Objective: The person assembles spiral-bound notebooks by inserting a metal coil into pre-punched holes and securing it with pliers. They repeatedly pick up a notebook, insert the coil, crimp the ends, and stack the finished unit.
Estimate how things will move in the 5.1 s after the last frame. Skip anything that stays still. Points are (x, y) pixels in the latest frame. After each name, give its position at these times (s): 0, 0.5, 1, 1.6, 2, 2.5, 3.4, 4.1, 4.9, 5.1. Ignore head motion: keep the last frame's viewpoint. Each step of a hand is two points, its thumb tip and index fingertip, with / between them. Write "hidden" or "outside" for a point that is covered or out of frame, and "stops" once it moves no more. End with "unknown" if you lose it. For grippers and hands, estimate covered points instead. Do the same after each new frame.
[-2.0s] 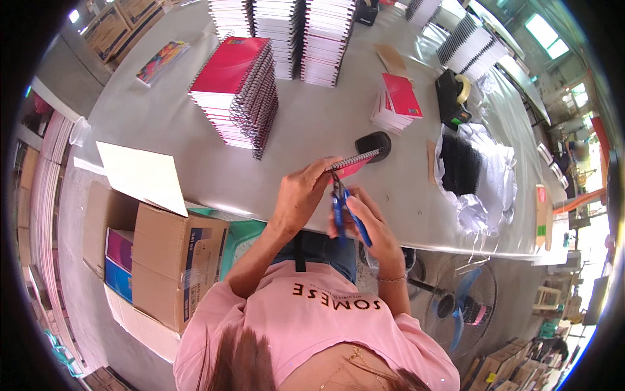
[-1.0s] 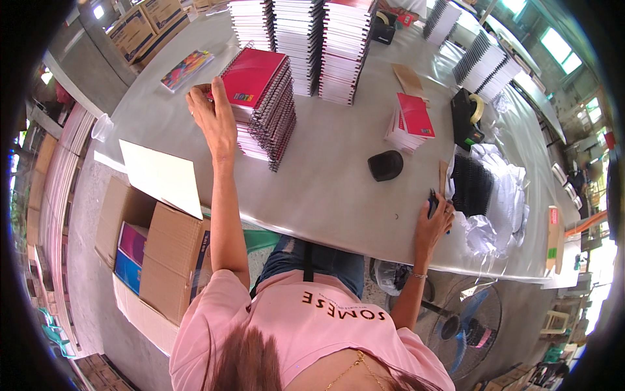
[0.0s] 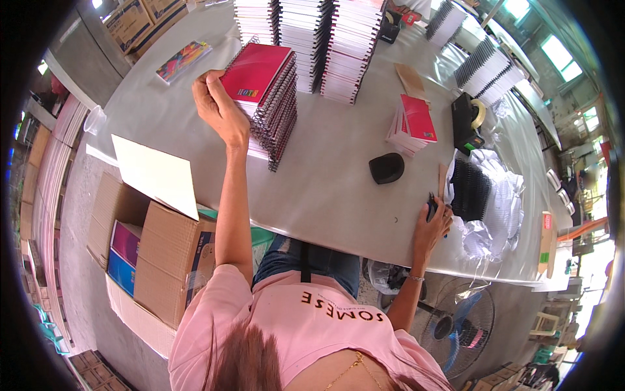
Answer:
left hand: (209, 75)/(223, 75) (194, 94)/(205, 80) (231, 134)/(234, 122) (227, 135)/(239, 130) (228, 135)/(236, 124) (228, 136)/(238, 127) (230, 134)/(228, 120) (229, 135)/(235, 124) stops
right hand: (426, 208)/(437, 199) (429, 206)/(436, 199) (279, 160)/(295, 128) unknown

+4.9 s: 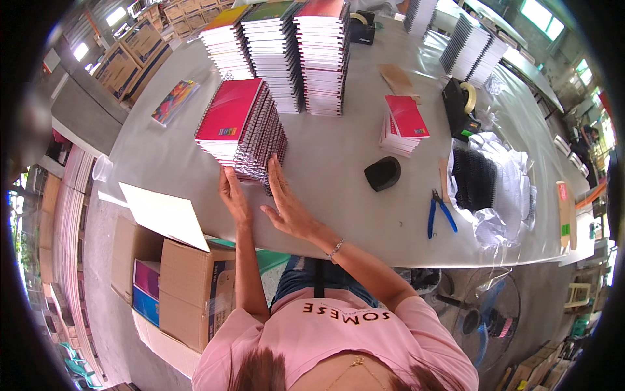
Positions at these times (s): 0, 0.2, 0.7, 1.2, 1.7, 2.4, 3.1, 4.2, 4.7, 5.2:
red spiral notebook: (407, 116) (407, 116) (407, 116) (406, 116) (373, 161) (335, 211) (337, 207) stops
black metal spiral coil: hidden hidden hidden hidden hidden hidden (489, 191) (508, 189) (384, 213) (377, 220)
left hand: (227, 169)/(233, 159) (226, 169)/(234, 159) (216, 187)/(221, 168) (337, 246)/(343, 238) (373, 174)/(360, 148) (328, 210)/(331, 201) (350, 211)/(336, 200) (363, 216)/(349, 203) (368, 221)/(355, 205) (362, 222)/(354, 203)

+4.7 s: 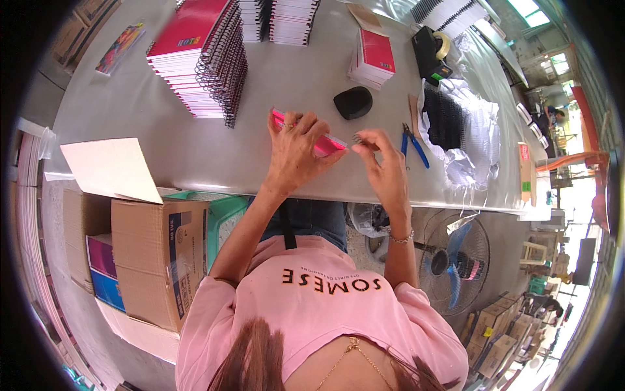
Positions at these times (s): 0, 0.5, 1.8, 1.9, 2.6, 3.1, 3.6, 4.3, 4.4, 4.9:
red spiral notebook: (311, 136) (312, 135) (311, 138) (311, 137) (311, 142) (312, 142) (319, 150) stops
black rounded rubber pad: (353, 103) (353, 103) (362, 102) (355, 102) (381, 156) (383, 148) (389, 141) (361, 136) (368, 136) (356, 134)
black metal spiral coil: (359, 141) (349, 150) (346, 157) (347, 160) (348, 177) (342, 178) (329, 174) (342, 175) stops
left hand: (339, 151)/(325, 134) (333, 152)/(324, 131) (313, 146)/(286, 113) (315, 148)/(288, 114) (317, 162)/(289, 111) (317, 164)/(288, 105) (315, 165)/(290, 103) (327, 168)/(305, 106) (327, 166)/(306, 106) (328, 171)/(313, 113)
right hand: (362, 144)/(367, 133) (352, 161)/(348, 148) (343, 123)/(356, 114) (336, 124)/(350, 109) (368, 180)/(355, 168) (357, 170)/(348, 161) (345, 168)/(349, 157) (350, 161)/(347, 148) (353, 168)/(347, 153) (345, 163)/(345, 154)

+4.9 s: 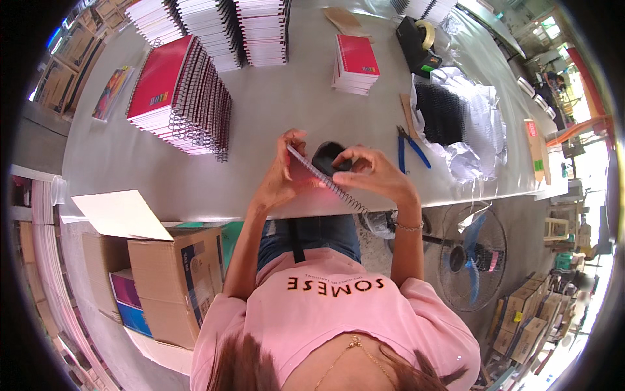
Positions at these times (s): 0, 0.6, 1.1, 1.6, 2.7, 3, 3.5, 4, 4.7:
red spiral notebook: (309, 168) (311, 169) (323, 170) (329, 158) (322, 138) (322, 137) (292, 124) (124, 81) (124, 66)
blue-handled pliers: (408, 147) (408, 147) (408, 147) (403, 145) (307, 176) (305, 177) (357, 156) (394, 146) (392, 145)
black rounded rubber pad: (331, 161) (332, 171) (341, 129) (344, 133) stops
black metal spiral coil: (337, 190) (342, 192) (331, 171) (336, 152) (326, 121) (325, 122) (290, 103) (98, 75) (132, 38)
left hand: (325, 189)/(300, 133) (326, 190)/(305, 136) (321, 174)/(303, 139) (305, 158)/(299, 146) (284, 150)/(292, 132) (281, 152)/(290, 133) (264, 131)/(257, 118) (91, 112)/(86, 113) (94, 38)/(103, 31)
right hand: (339, 180)/(339, 169) (342, 191)/(338, 175) (343, 151)/(350, 128) (391, 158)/(415, 138) (309, 197)/(314, 154) (306, 200)/(309, 163) (346, 170)/(351, 144) (385, 152)/(394, 136) (380, 152)/(389, 137)

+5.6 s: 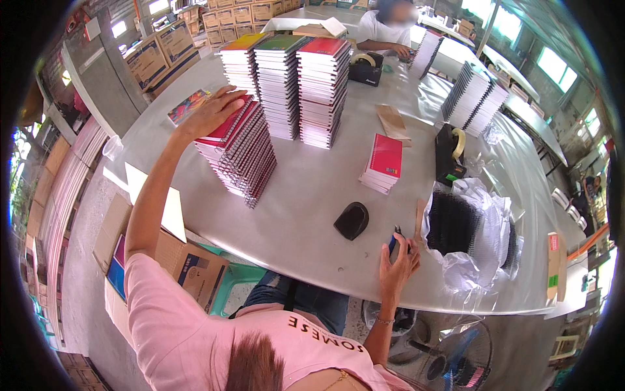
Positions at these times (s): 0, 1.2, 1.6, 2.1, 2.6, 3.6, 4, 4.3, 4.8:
red unbound notebook: (386, 155) (386, 155) (386, 155) (386, 155) (386, 155) (392, 157) (397, 158) (399, 158) (392, 147)
left hand: (241, 104)/(242, 93) (256, 119)/(251, 100) (252, 117)/(252, 101) (254, 107)/(250, 91) (335, 244)/(341, 227) (368, 244)/(375, 239) (371, 249)/(377, 247) (374, 257)/(381, 256) (350, 210)/(352, 201)
right hand: (385, 248)/(398, 236) (384, 248)/(396, 236) (383, 248)/(395, 236) (381, 247)/(395, 235) (386, 248)/(398, 237) (396, 163)/(402, 164) (390, 164)/(405, 161) (396, 165)/(403, 164) (390, 162)/(401, 157)

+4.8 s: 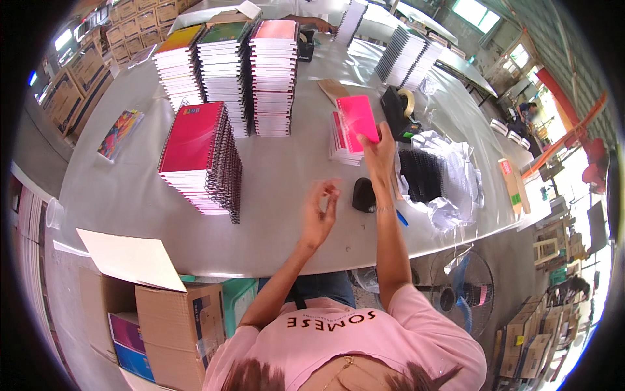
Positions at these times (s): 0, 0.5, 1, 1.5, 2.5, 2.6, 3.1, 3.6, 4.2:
red unbound notebook: (358, 122) (342, 182) (316, 211) (321, 213) (310, 213) stops
black metal spiral coil: hidden hidden hidden hidden (449, 177) (453, 173) (398, 181) (331, 208) (338, 208)
left hand: (338, 192)/(336, 183) (325, 185)/(324, 179) (313, 217)/(317, 206) (345, 219)/(325, 205) (326, 217)/(312, 208) stops
right hand: (358, 136)/(367, 130) (329, 203)/(329, 187) (436, 189)/(445, 184) (436, 197)/(442, 189) (451, 188)/(450, 185) (454, 184)/(453, 180) (396, 185)/(392, 180) (333, 212)/(333, 207) (343, 209)/(340, 207)

